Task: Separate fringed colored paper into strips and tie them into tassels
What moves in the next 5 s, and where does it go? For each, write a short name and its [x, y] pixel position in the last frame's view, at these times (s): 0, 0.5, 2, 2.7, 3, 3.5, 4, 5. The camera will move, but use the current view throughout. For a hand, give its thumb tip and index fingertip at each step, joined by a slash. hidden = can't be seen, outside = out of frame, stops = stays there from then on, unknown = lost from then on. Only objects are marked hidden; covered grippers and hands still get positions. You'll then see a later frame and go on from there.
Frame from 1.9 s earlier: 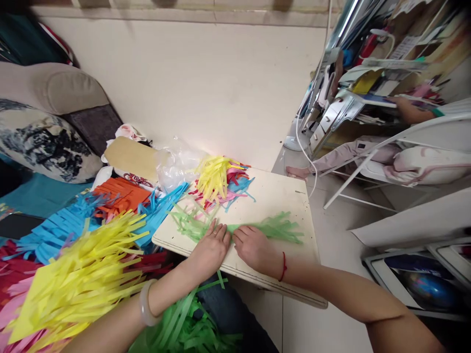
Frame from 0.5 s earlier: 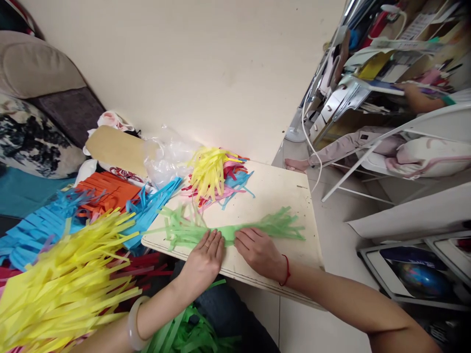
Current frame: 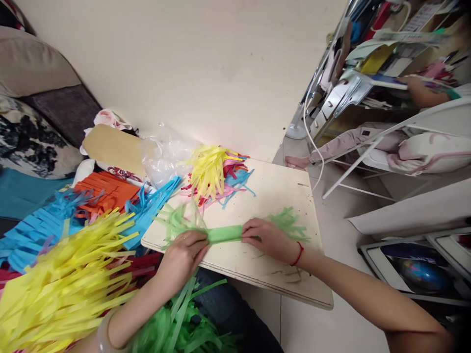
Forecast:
left hand: [208, 245]/[210, 243] [207, 229]/[202, 237] [220, 238]/[224, 234] [208, 238]/[208, 240] [206, 235]/[206, 238] [206, 233]/[203, 238] [212, 244]/[218, 238] [210, 241]/[210, 243]
right hand: [242, 239]/[242, 240] [240, 225]/[244, 229] [233, 233]/[236, 236] [243, 233]/[246, 235] [243, 232]/[246, 236] [242, 233]/[247, 236] [246, 242]/[232, 235] [242, 231]/[244, 235]

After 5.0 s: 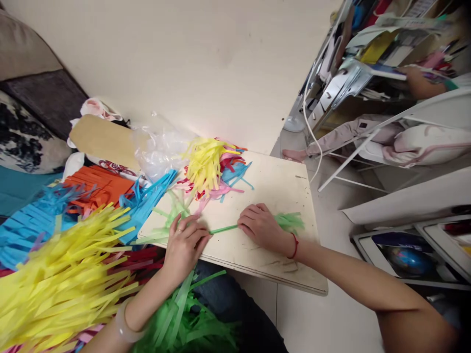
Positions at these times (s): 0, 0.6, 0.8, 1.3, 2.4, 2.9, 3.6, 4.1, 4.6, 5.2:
green fringed paper strip: [224, 229] [219, 228] [220, 228] [227, 230] [203, 241] [169, 236] [154, 260] [166, 260] [186, 256] [203, 263]
left hand: [208, 233]/[208, 236] [207, 229]/[210, 226] [206, 233]/[215, 229] [218, 231]/[222, 229] [182, 219]/[186, 195] [131, 210]/[143, 205] [147, 208]/[163, 211] [161, 208]/[171, 213] [192, 227]/[200, 221] [202, 225]/[204, 215]
right hand: [240, 224]/[242, 227] [234, 226]/[225, 225] [240, 229]/[227, 228] [231, 229]/[233, 231] [188, 229]/[188, 232] unknown

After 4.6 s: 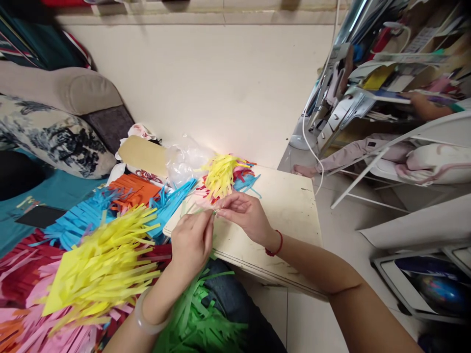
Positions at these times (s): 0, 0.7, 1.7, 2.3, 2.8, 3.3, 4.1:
green fringed paper strip: [211, 230] [220, 244] [222, 154] stops
green fringed paper strip: hidden hidden [189, 310] [185, 308] [179, 304] [181, 264] [161, 230]
left hand: [212, 219]/[217, 216] [218, 221]/[219, 213] [173, 299]/[164, 302] unknown
right hand: [217, 214]/[223, 208] [216, 217]/[217, 216] [238, 194]/[233, 184] [223, 249]/[214, 243] [190, 279]/[183, 272] [192, 244]/[183, 227] [173, 230]/[174, 197]

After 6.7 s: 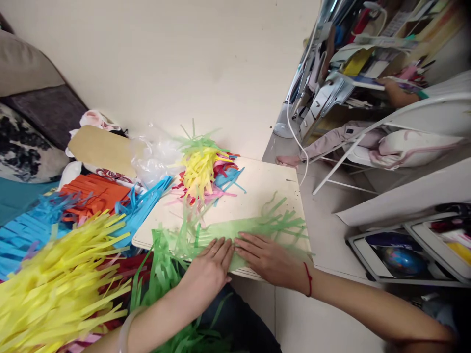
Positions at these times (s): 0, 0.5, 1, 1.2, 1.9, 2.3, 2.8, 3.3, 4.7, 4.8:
left hand: [226, 274]/[236, 250] [218, 238]/[213, 244] [214, 233]/[218, 229] [228, 261]/[240, 242] [226, 264]/[236, 248] [227, 257]/[233, 243] [225, 255]/[232, 243] [224, 254]/[228, 247] [234, 267]/[236, 241] [228, 262]/[234, 240]
right hand: [248, 262]/[236, 251] [244, 233]/[255, 240] [242, 228]/[252, 233] [241, 229]/[251, 234] [243, 229]/[250, 231] [253, 242]/[252, 246] [258, 237]/[254, 238] [244, 241]/[244, 244] [242, 258]/[231, 241] [252, 252]/[239, 241]

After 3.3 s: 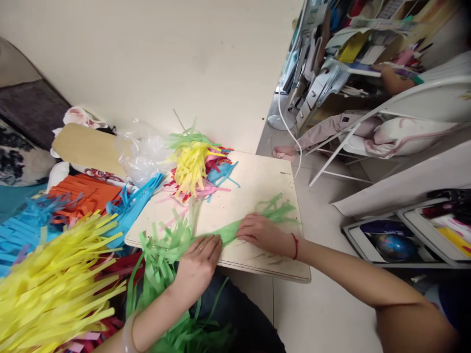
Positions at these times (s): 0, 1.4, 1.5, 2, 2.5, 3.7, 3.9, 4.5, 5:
green fringed paper strip: [228, 233] [223, 232] [229, 230] [221, 230] [216, 232] stops
left hand: [218, 248]/[222, 242] [229, 260]/[230, 236] [223, 257]/[228, 235] [213, 241]/[224, 233] [199, 243]/[199, 244] [208, 235]/[208, 240] [207, 234]/[205, 239] [198, 240]/[197, 242] [197, 237]/[198, 236]
right hand: [238, 235]/[239, 238] [236, 252]/[225, 235] [246, 246]/[234, 235] [226, 233]/[226, 232] [232, 223]/[236, 225] [224, 229]/[222, 225] [217, 230]/[221, 233] [227, 223]/[230, 225] [229, 224]/[228, 223]

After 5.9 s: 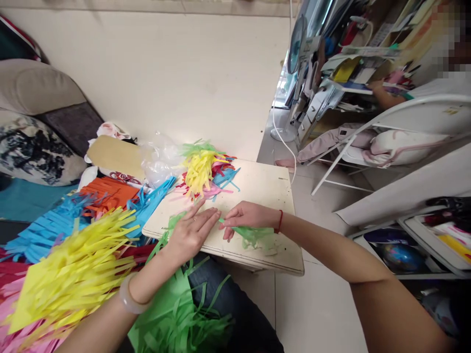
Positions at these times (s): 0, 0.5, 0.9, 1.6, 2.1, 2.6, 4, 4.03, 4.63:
green fringed paper strip: [222, 222] [208, 223] [194, 208] [176, 211] [186, 215] [193, 225] [213, 217] [213, 217] [206, 216]
left hand: [210, 225]/[224, 217] [194, 196]/[195, 190] [176, 194]/[186, 186] [141, 190]/[148, 202] [160, 185]/[168, 195] [195, 204]/[201, 208] [210, 210]/[212, 202] [211, 210]/[212, 200] [208, 202]/[206, 192]
right hand: [221, 231]/[223, 235] [195, 214]/[191, 216] [185, 205]/[184, 208] [160, 159]/[164, 162] [156, 147]/[157, 148] [200, 204]/[195, 197] [212, 207]/[211, 203] [211, 208]/[210, 203] [222, 183]/[222, 186]

